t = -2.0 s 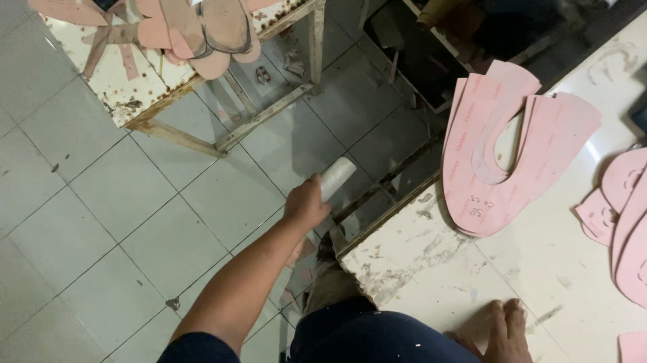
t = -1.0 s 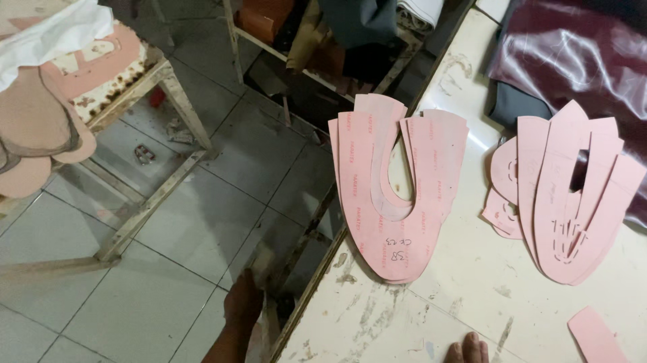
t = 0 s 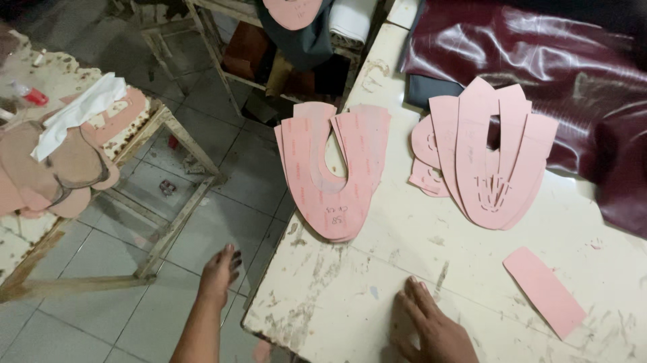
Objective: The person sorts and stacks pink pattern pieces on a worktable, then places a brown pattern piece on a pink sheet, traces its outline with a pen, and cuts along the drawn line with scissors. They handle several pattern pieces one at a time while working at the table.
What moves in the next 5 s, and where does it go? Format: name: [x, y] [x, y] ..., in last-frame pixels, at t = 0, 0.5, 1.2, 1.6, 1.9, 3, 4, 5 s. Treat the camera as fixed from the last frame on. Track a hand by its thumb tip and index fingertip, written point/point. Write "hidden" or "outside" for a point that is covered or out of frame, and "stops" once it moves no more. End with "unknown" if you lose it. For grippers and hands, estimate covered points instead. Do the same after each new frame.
stack of wide pink U-shaped patterns marked 38: [332, 182] [336, 178] [390, 292] [392, 271] [344, 186] [318, 13] stops
stack of narrow slotted pink U-shaped patterns: [485, 156] [485, 156] [485, 156] [485, 156] [485, 156] [485, 156] [470, 159] [601, 236]
left hand: [232, 236]/[240, 240] [322, 160]/[313, 152] [334, 265]/[348, 264] [370, 302]/[374, 269] [335, 207]/[330, 194] [402, 257]/[399, 222] [388, 252]/[387, 222] [459, 281]/[452, 267]
right hand: [397, 339]/[401, 290] [437, 340]/[441, 319] [415, 291]/[435, 241] [437, 272]/[429, 258] [418, 298]/[429, 279] [412, 312]/[424, 293] [478, 174]/[533, 166] [621, 291]/[634, 281]

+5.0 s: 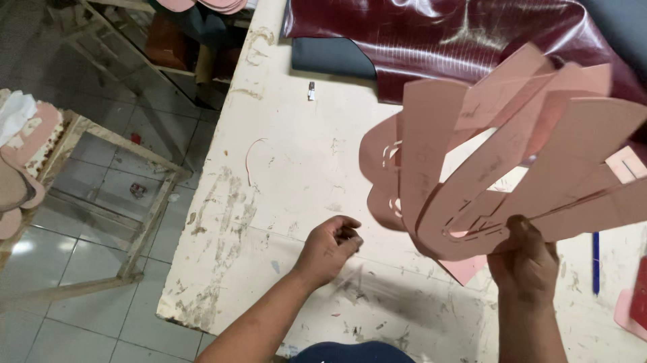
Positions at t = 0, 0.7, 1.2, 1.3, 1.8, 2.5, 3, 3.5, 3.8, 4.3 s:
stack of narrow slotted pink U-shaped patterns: [485, 171] [412, 245] [446, 255] [435, 258] [431, 262] [414, 297] [322, 279] [253, 237] [94, 308] outside
left hand: [363, 239]/[363, 226] [340, 258]/[333, 236] [363, 243]/[364, 233] [355, 244]/[356, 233] [374, 285]/[377, 263] [352, 317]/[362, 306] [305, 282]/[310, 273] outside/[90, 305] outside outside
right hand: [520, 223]/[533, 211] [472, 277]/[472, 266] [460, 256]/[463, 227] [461, 250]/[475, 210] [455, 291]/[520, 192] [410, 292]/[468, 263] [381, 269]/[384, 225] [288, 242]/[284, 222] [107, 296]/[114, 276] outside

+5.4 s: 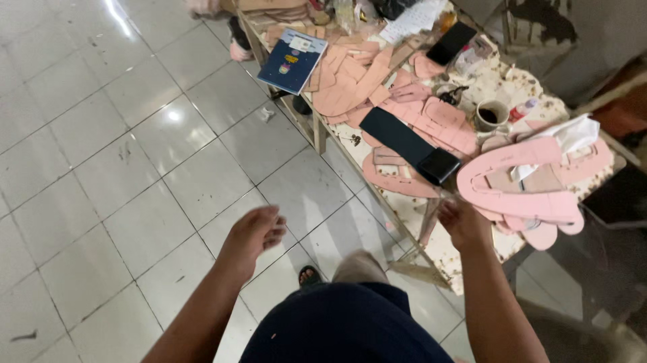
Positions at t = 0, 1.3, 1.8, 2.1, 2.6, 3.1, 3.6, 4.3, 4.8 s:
dark leather strip: [409, 145] [409, 145] [409, 145] [409, 145] [409, 145] [466, 193] [519, 176] stops
small rounded pink pattern pieces: [448, 115] [441, 109] [401, 114] [392, 101] [373, 114] [354, 108] [354, 109] [341, 113] [349, 110]
left hand: [271, 214]/[277, 210] [323, 139]/[323, 137] [365, 99]/[369, 96] [378, 98]/[383, 102] [359, 126]/[362, 124] [342, 117]/[345, 118] [345, 123]/[357, 122] [333, 122]/[343, 127] [343, 117]/[352, 125]
right hand: [460, 191]/[454, 189] [430, 121]/[457, 116] [408, 136]/[414, 134] [412, 139]/[406, 142] [385, 137]/[390, 139] [530, 196]/[536, 194] [437, 163]/[452, 153] [453, 131]/[482, 122] [394, 135]/[394, 137]

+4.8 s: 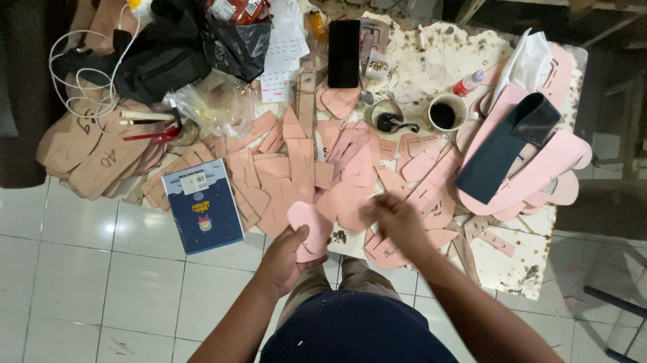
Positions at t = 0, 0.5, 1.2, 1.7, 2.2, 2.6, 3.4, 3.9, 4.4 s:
small rounded pink pattern pieces: [309, 230] [310, 232] [301, 233] [306, 227] [309, 225] [309, 229] [294, 240] [306, 235] [306, 218]
single rounded pink pattern piece: [421, 161] [416, 161] [412, 168] [407, 152] [380, 171] hidden hidden hidden hidden
single rounded pink pattern piece: [359, 168] [359, 168] [359, 168] [359, 168] [359, 168] [359, 168] [372, 151] [371, 152] [361, 208]
left hand: [304, 228]/[315, 220] [307, 233]/[316, 220] [298, 234]/[304, 222] [301, 229]/[310, 217] [304, 227]/[312, 216] [308, 231]/[309, 218] [289, 243]/[296, 228] [299, 239]/[308, 225] [301, 231]/[305, 210]
right hand: [369, 206]/[366, 201] [398, 171]/[436, 128] [402, 187]/[426, 140] [421, 148]/[421, 146] [401, 175]/[396, 171] [344, 218]/[345, 212] [355, 163]/[393, 143] [348, 160]/[386, 133] [368, 205]/[364, 208]

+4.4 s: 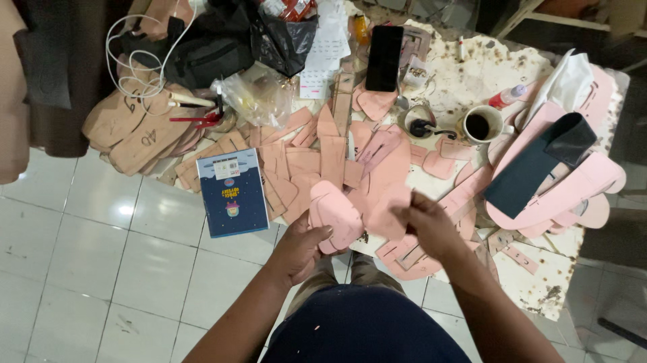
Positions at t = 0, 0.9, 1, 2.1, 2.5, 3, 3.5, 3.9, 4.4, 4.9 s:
small rounded pink pattern pieces: [335, 216] [376, 208] [377, 208] [440, 294] outside outside outside outside outside outside
long narrow pink strip: [455, 200] [455, 200] [455, 200] [455, 200] [455, 200] [515, 256] [564, 195] outside outside outside
left hand: [329, 227]/[334, 208] [350, 190]/[378, 198] [351, 191]/[380, 198] [454, 259]/[458, 253] [498, 276]/[491, 252] [454, 239]/[447, 218] [547, 186]/[544, 161] outside outside outside
right hand: [396, 209]/[391, 212] [385, 235]/[389, 220] [386, 235]/[397, 216] [458, 292]/[446, 277] outside/[550, 358] outside outside outside outside outside

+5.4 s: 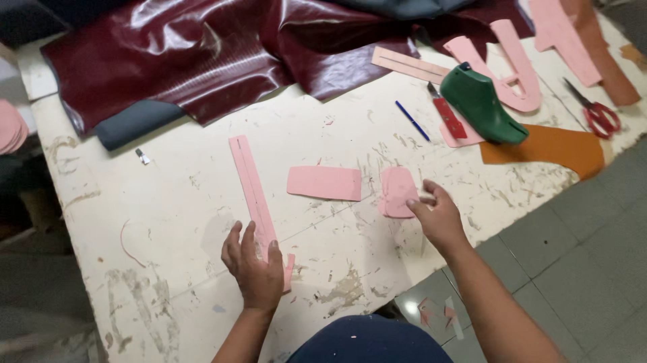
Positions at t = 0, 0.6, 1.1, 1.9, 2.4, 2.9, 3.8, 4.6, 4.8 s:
long narrow pink strip: [258, 210] [241, 226] stops
tapered rectangular pink pattern piece: [325, 183] [318, 187] [346, 203] stops
left hand: [272, 248]/[252, 228] [338, 274]/[322, 251] [350, 275]/[331, 251] unknown
right hand: [408, 199]/[424, 179] [338, 203]/[338, 184] [379, 218]/[380, 194] [372, 258]/[375, 255] [381, 259]/[382, 256] [401, 279]/[399, 273] [432, 236]/[434, 234] [421, 194]/[421, 182] [424, 171]/[427, 156]

